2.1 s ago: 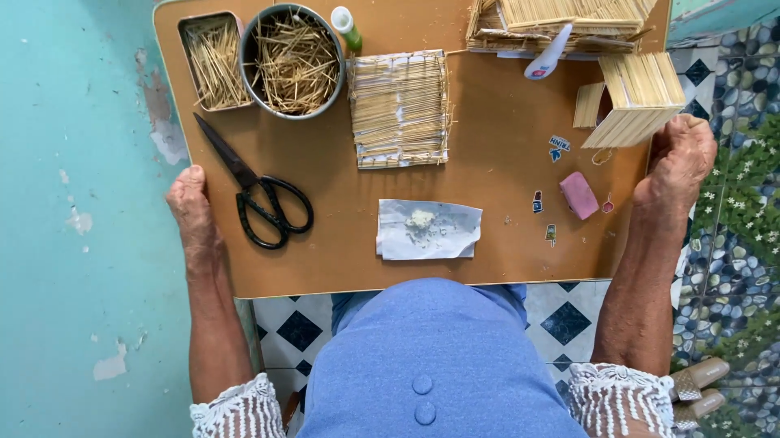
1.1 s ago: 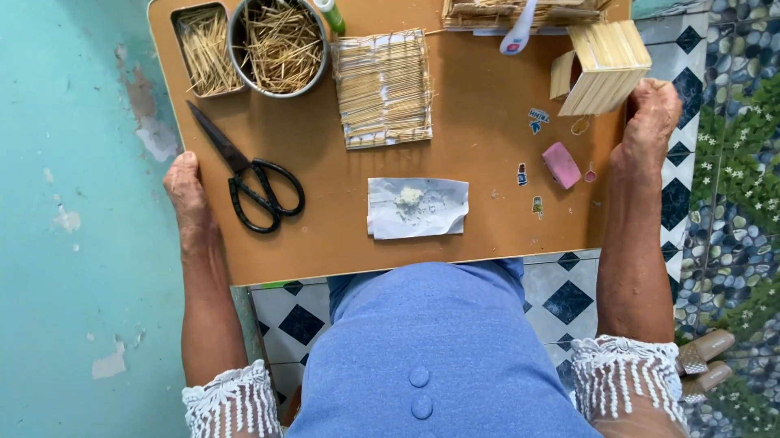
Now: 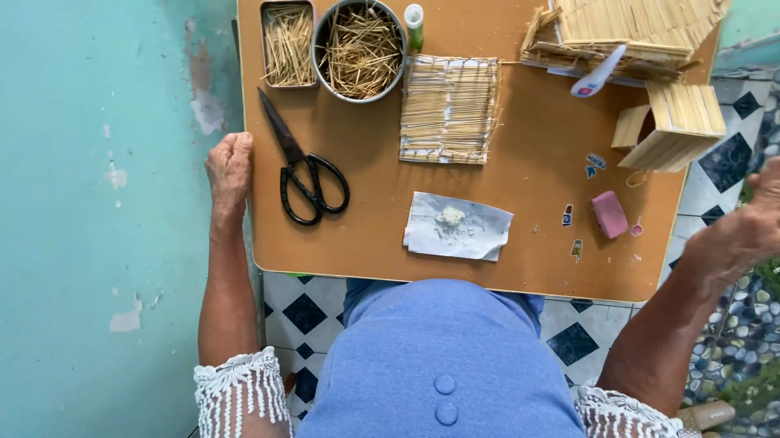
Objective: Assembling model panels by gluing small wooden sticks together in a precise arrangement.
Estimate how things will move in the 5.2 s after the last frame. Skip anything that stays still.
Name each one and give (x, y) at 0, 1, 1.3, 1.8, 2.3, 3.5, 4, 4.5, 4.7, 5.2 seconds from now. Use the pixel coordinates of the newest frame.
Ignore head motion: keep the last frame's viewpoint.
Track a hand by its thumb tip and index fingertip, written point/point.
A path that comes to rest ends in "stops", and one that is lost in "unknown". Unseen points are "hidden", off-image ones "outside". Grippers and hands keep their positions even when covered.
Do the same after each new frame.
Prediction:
round metal tin of sticks: (360, 50) (357, 52) (347, 72) (353, 128) (350, 138) stops
left hand: (247, 135)/(254, 146) (318, 74)/(321, 71) (301, 97)/(303, 90) (318, 153)/(312, 149) (315, 161)/(314, 160) (252, 179)/(248, 189) (303, 184)/(300, 184) (363, 204)/(371, 208) (353, 212)/(368, 195) (295, 158)/(298, 149)
right hand: (771, 176)/(769, 167) (379, 60)/(383, 60) (384, 69)/(386, 68) (352, 135)/(356, 134) (344, 130)/(350, 132) (321, 176)/(329, 172) (342, 160)/(341, 158) (383, 132)/(383, 130) (390, 113)/(390, 115) (333, 35)/(342, 26)

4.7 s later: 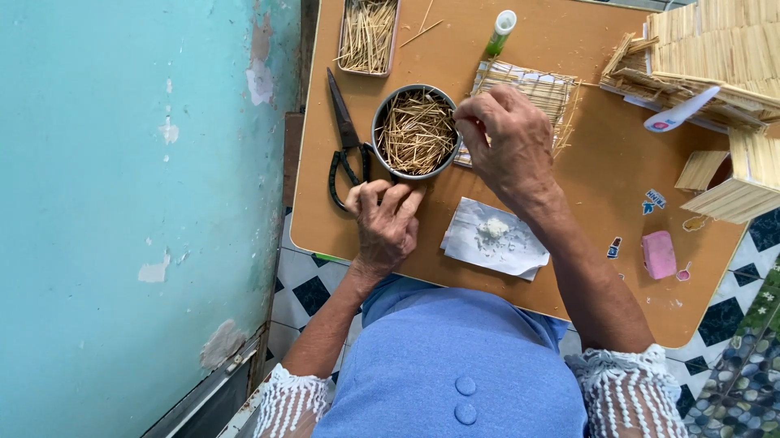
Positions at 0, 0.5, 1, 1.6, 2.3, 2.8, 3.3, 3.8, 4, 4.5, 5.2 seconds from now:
thin wooden stick: (427, 15) hidden hidden hidden hidden hidden (371, 42) hidden hidden hidden hidden
left hand: (404, 206)/(423, 192) (363, 143)/(367, 134) (355, 142)/(362, 133) (359, 142)/(365, 135) (357, 144)/(362, 138) (344, 101)/(346, 89) (375, 39)/(370, 46) (350, 107)/(354, 112) (366, 123)/(363, 130) (362, 129)/(363, 140) (380, 129)/(372, 139)
right hand: (463, 114)/(463, 116) (415, 27)/(426, 20) (430, 5)/outside (432, 17)/outside outside outside (378, 27)/(369, 16) (411, 38)/(419, 34) (412, 34)/(424, 37) (412, 25)/(423, 36) (420, 25)/(419, 20)

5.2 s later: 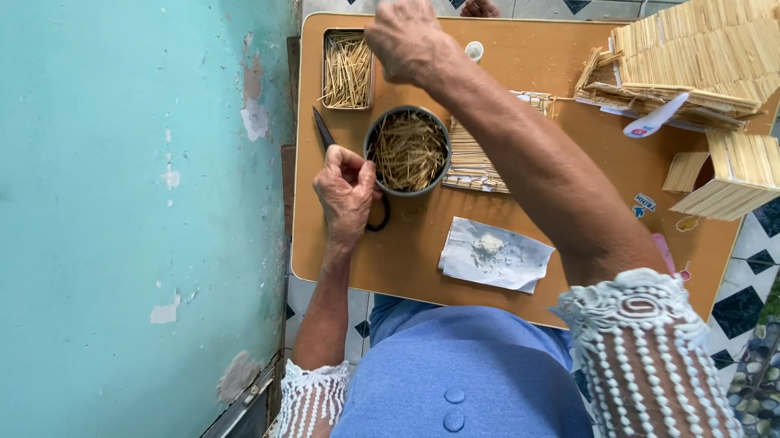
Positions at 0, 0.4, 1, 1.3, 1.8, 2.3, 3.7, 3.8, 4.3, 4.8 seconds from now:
round metal tin of sticks: (407, 151) (412, 111) (418, 85) stops
thin wooden stick: hidden hidden hidden hidden (469, 205) (488, 224) (467, 194) (468, 193) (474, 184) (473, 179)
left hand: (368, 159)/(360, 170) (371, 123)/(366, 134) (368, 107)/(365, 115) (391, 151)/(396, 155) (452, 204)/(463, 205) (475, 222)/(483, 225) (453, 200)/(457, 202) (454, 198)/(458, 201) (453, 192)/(460, 194) (451, 184)/(459, 186)
right hand: (398, 55)/(396, 50) (420, 32)/(378, 18) (549, 179)/(536, 160) (577, 206)/(571, 196) (552, 208)/(553, 196) (502, 229)/(505, 226) (538, 217)/(544, 237) (538, 214)/(543, 230) (523, 201)/(539, 186) (488, 202)/(500, 147)

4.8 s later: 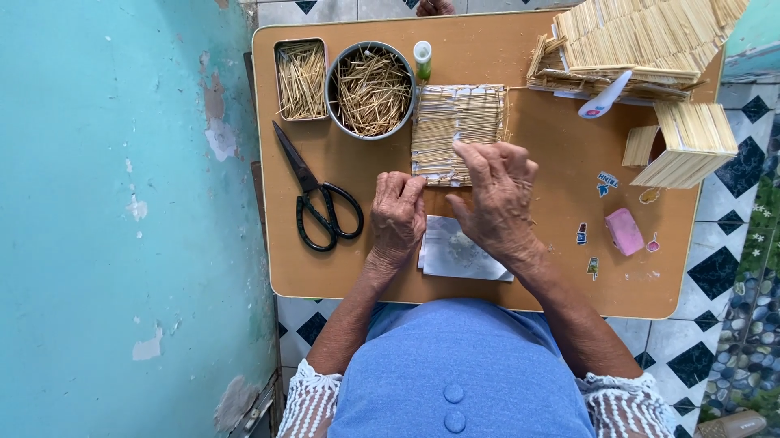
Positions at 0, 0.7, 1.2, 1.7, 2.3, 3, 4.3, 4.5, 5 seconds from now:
left hand: (415, 185)/(423, 185) (412, 186)/(423, 185) (408, 187)/(412, 170) (409, 177)/(417, 153) (414, 174)/(424, 152) (417, 173)/(426, 153) (414, 179)/(420, 159) stops
right hand: (454, 198)/(456, 144) (446, 188)/(432, 143) (449, 192)/(432, 150) (443, 184)/(426, 152) (443, 179)/(428, 153) (439, 176)/(427, 172) (431, 180)/(431, 178) (431, 182)/(427, 173) (441, 182)/(426, 159)

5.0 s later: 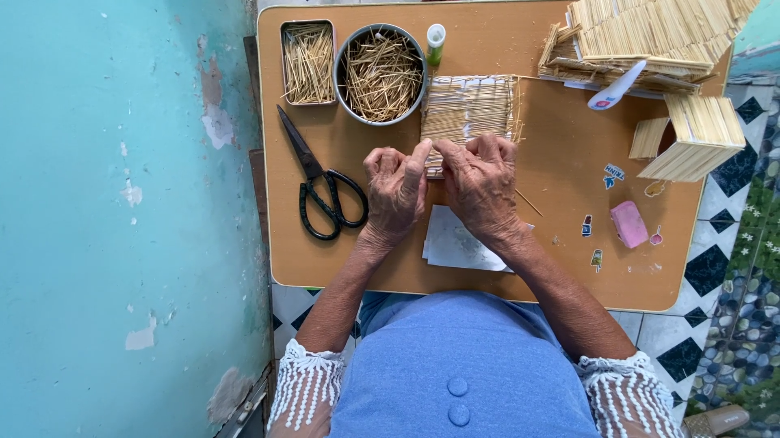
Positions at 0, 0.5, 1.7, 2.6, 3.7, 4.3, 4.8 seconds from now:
left hand: (418, 166)/(428, 140) (425, 167)/(431, 138) (440, 169)/(439, 172) stops
right hand: (449, 170)/(436, 146) (467, 181)/(455, 144) (468, 176)/(453, 136) (466, 172)/(451, 133) (459, 166)/(442, 138) stops

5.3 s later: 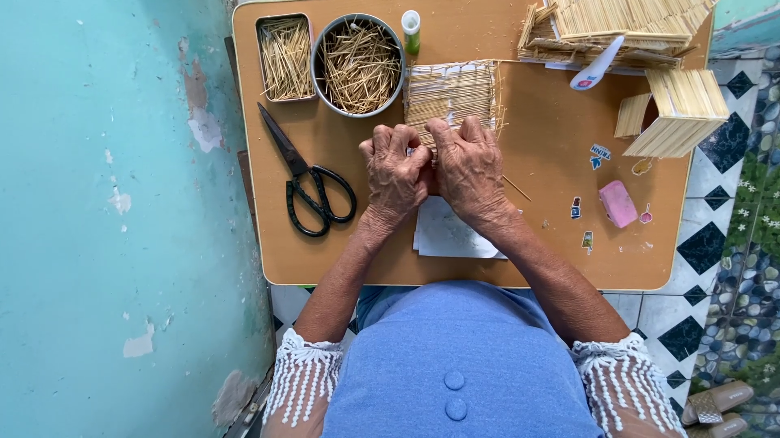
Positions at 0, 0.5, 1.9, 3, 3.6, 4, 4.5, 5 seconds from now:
right hand: (444, 150)/(424, 126) (443, 149)/(424, 128) (480, 167)/(468, 139) (502, 165)/(501, 141) (500, 165)/(496, 139) (500, 161)/(498, 137) (497, 166)/(499, 142) (492, 165)/(494, 141)

